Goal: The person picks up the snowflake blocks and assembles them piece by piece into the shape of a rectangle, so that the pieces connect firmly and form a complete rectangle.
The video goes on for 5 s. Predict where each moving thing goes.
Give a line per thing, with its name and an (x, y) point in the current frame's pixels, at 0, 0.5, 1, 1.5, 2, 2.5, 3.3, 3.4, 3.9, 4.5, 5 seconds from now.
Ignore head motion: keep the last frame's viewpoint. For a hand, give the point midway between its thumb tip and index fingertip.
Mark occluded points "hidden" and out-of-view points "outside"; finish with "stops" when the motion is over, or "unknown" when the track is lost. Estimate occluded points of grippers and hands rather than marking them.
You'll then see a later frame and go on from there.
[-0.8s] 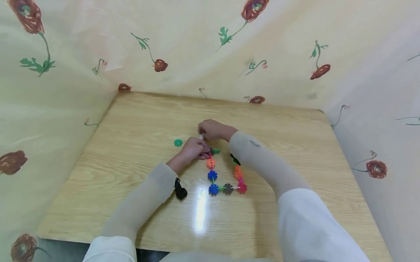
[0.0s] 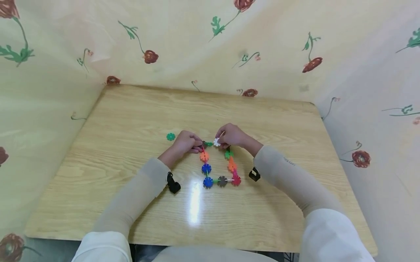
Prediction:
green snowflake block: (171, 136) (171, 136) (171, 136) (171, 136) (171, 136) (171, 136) (171, 136) (171, 136) (169, 136) (193, 116) (216, 135)
right hand: (224, 141) (222, 141) (222, 140) (222, 141) (221, 140) (220, 140) (219, 136) (219, 130) (179, 134) (197, 123) (224, 136)

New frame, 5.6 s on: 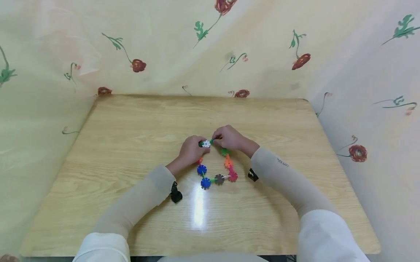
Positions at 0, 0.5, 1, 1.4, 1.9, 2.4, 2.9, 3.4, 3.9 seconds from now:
multicolored snowflake block frame: (216, 164) (215, 164) (215, 165) (216, 165) (215, 164) (214, 165) (213, 161) (198, 156) (205, 158)
white snowflake block: (206, 144) (204, 144) (205, 144) (205, 145) (205, 145) (205, 145) (201, 144) (194, 150) (186, 156)
green snowflake block: (212, 141) (210, 143) (210, 142) (211, 143) (212, 143) (212, 143) (207, 141) (197, 146) (187, 150)
left hand: (215, 145) (214, 146) (214, 145) (214, 145) (214, 145) (215, 145) (209, 145) (187, 153) (191, 155)
right hand: (219, 142) (216, 144) (216, 141) (229, 139) (226, 140) (225, 141) (230, 137) (238, 145) (235, 148)

